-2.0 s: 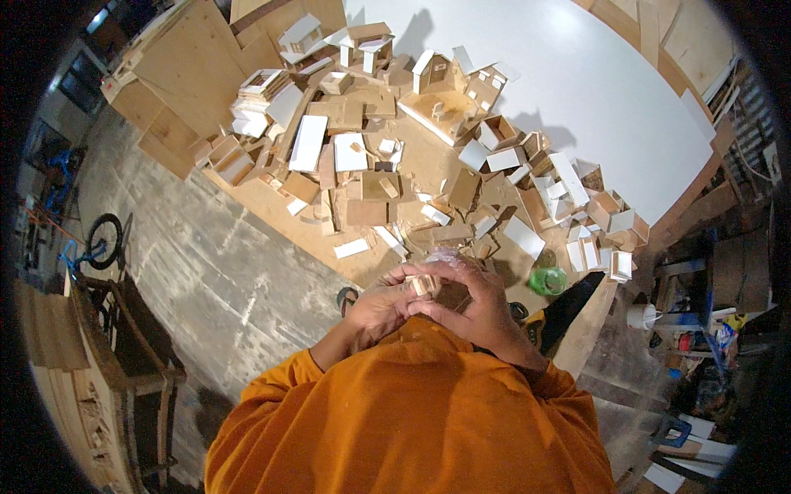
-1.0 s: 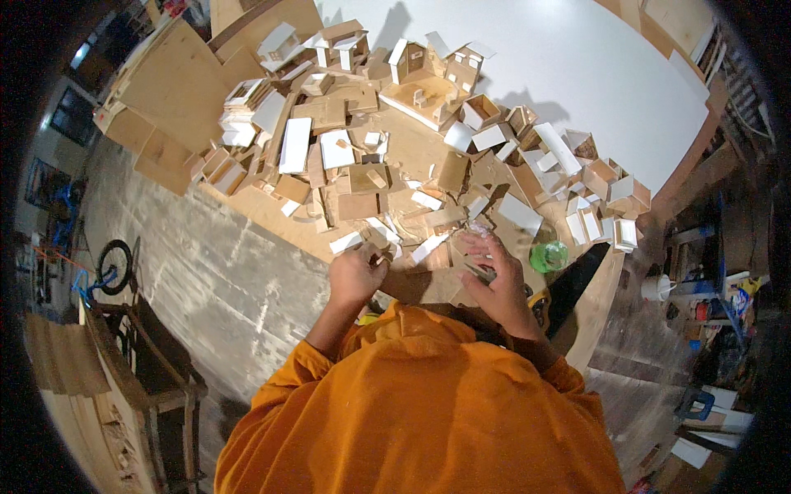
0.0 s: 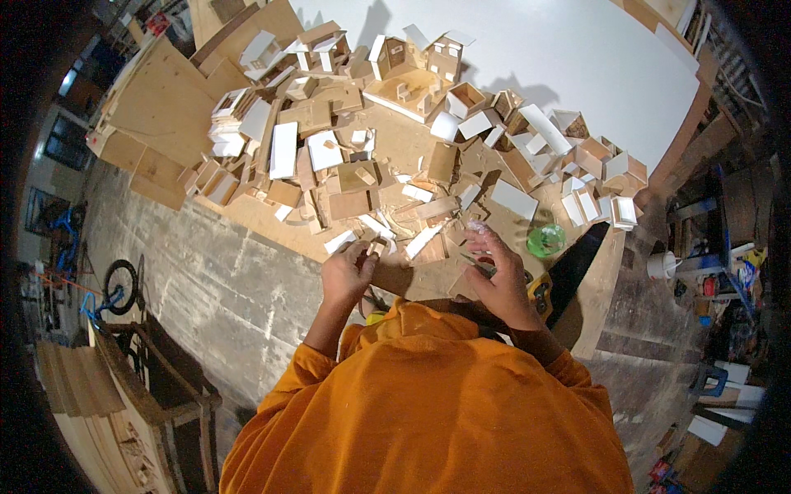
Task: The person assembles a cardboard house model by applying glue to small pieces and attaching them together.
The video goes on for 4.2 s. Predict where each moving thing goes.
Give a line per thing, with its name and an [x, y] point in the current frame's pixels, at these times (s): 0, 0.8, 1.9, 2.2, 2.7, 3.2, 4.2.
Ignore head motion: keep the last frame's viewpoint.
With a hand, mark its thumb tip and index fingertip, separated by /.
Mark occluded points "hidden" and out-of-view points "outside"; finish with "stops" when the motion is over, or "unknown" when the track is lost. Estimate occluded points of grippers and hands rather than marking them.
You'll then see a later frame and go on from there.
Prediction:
miniature cardboard model: [370, 251] [368, 250] [414, 277] [413, 281] [403, 284] [378, 261] [424, 239]
left hand: [374, 257]/[365, 245] [363, 251]/[367, 257] [402, 274]/[411, 281] [404, 280]/[415, 281] [399, 283]/[404, 276] [360, 275]/[358, 261] [324, 196]/[323, 181]
right hand: [466, 268]/[475, 225] [467, 267]/[472, 226] [418, 286]/[423, 240] [418, 289]/[421, 243] [409, 289]/[408, 247] [392, 263]/[384, 230] [417, 235]/[421, 201]

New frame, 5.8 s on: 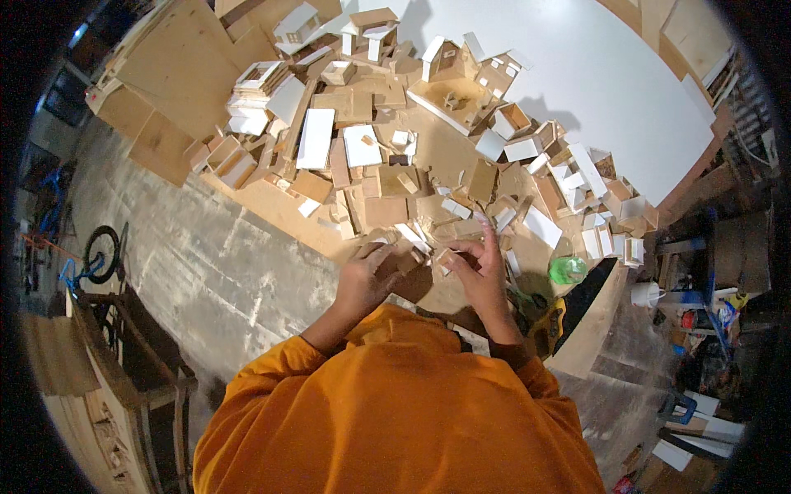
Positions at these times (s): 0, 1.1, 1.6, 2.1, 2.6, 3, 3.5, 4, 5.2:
miniature cardboard model: [444, 258] [441, 271] [443, 275] [442, 278] [440, 275] [448, 273] [452, 277] [448, 269] [400, 252]
small tan cardboard strip: [403, 251] [424, 271] [426, 278] [425, 282] [422, 278] [426, 276] hidden hidden hidden
left hand: [400, 276]/[395, 249] [430, 283]/[427, 262] [433, 290]/[430, 268] [430, 294]/[429, 271] [430, 290]/[427, 268] [435, 288]/[433, 268] [440, 292]/[443, 272] [427, 282]/[439, 266] [400, 259]/[396, 242]
right hand: [451, 257]/[477, 215] [448, 265]/[464, 219] [450, 270]/[468, 221] [446, 274]/[459, 228] [452, 271]/[461, 227] [459, 284]/[473, 224] [458, 291]/[479, 232] [456, 288]/[480, 230] [555, 299]/[573, 275]

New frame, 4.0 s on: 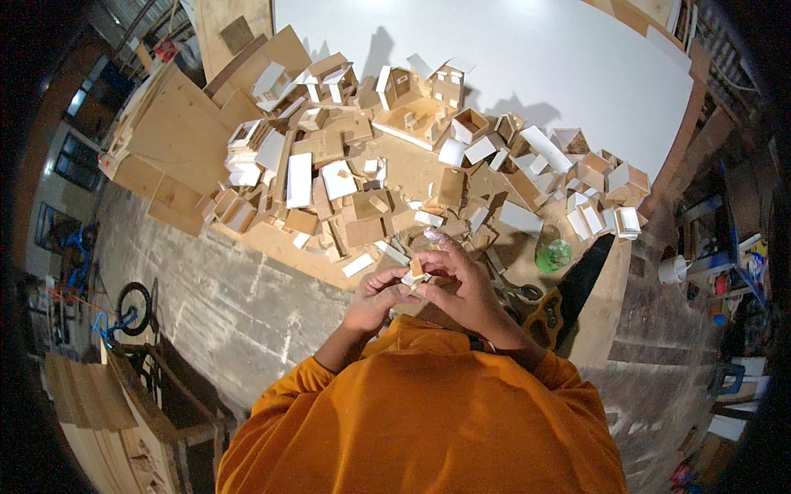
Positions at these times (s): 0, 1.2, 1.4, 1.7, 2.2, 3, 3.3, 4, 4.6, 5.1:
miniature cardboard model: [415, 273] [388, 268] [388, 267] [389, 267] [387, 265] [389, 262] [386, 264] [383, 263] [395, 266] [390, 273]
left hand: [402, 289]/[412, 273] [390, 275]/[382, 259] [391, 273]/[384, 259] [392, 270]/[385, 256] [392, 268]/[386, 254] [391, 265]/[384, 251] [388, 267]/[382, 254] [390, 269]/[376, 244] [391, 276]/[390, 252] [393, 279]/[391, 254]
right hand: [422, 288]/[432, 230] [548, 289]/[563, 261] [521, 312]/[541, 276] [509, 322]/[525, 290] [517, 311]/[531, 287] [514, 336]/[546, 299] [522, 351]/[554, 314] [487, 324]/[497, 288] [449, 296]/[464, 260] [449, 263]/[477, 223]

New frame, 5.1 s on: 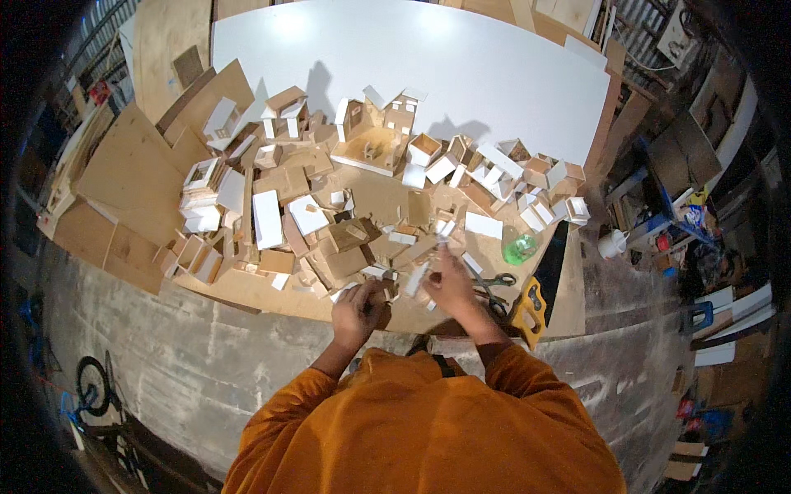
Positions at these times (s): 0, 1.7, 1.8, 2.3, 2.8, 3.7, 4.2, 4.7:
right hand: [427, 277]/[448, 235] [445, 254]/[439, 222] [444, 256]/[438, 224] [444, 245]/[440, 208] [421, 245]/[406, 207] [368, 227]/[362, 191] [387, 250]/[384, 217] [391, 277]/[389, 223]

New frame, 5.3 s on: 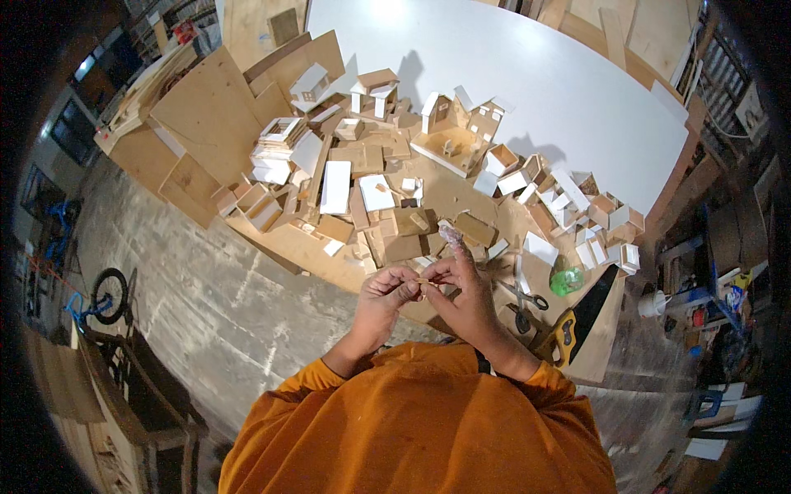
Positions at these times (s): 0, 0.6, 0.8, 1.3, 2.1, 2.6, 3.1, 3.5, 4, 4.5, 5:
miniature cardboard model: [417, 287] [410, 300] [409, 307] [402, 324] [406, 303] [419, 288] [431, 280] [431, 285] [421, 305] [345, 313] hidden
left hand: [413, 284]/[412, 278] [407, 298]/[406, 294] [404, 301]/[403, 296] [402, 320]/[403, 316] [406, 301]/[405, 302] [413, 283]/[419, 286] [427, 273]/[437, 277] [428, 276]/[435, 277] [423, 294]/[428, 301] [346, 304]/[345, 308] [332, 291]/[337, 295]
right hand: [426, 285]/[445, 228] [423, 301]/[453, 240] [423, 302]/[449, 248] [411, 324]/[430, 282] [419, 305]/[441, 270] [424, 292]/[449, 249] [442, 273]/[458, 228] [440, 277]/[457, 228] [477, 271]/[497, 234] [489, 261]/[506, 230] [482, 247]/[487, 216]

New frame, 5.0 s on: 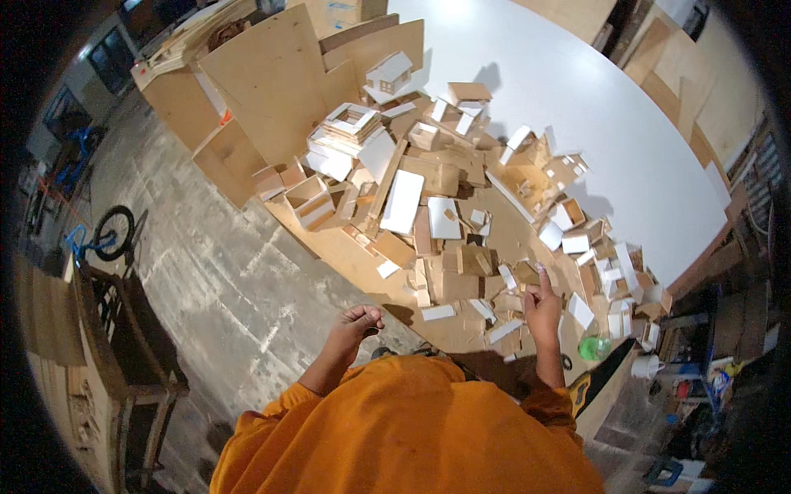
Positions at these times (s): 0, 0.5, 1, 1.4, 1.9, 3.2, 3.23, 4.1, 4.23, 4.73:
long wooden slat: [388, 182] [388, 182] [394, 171] [409, 163] [405, 155] stops
long white rectangular panel: [402, 201] [402, 201] [402, 207] [402, 213] [399, 205] [378, 185] stops
wide brown rectangular board: [426, 177] [426, 177] [426, 177] [426, 177] [426, 177] [426, 177] [426, 177] [429, 193] [407, 198] [385, 221]
left hand: [374, 311]/[378, 316] [373, 283]/[375, 284] [376, 279]/[376, 272] [374, 279]/[377, 273] [372, 280]/[376, 274] [371, 275]/[374, 270] stops
right hand: [529, 294]/[541, 266] [470, 261]/[479, 225] [386, 213]/[404, 166] [410, 208]/[435, 168] [413, 217]/[443, 177] [457, 196]/[455, 152] [456, 198]/[456, 153] [431, 218]/[467, 180] [402, 223]/[441, 179] [432, 227]/[455, 184]

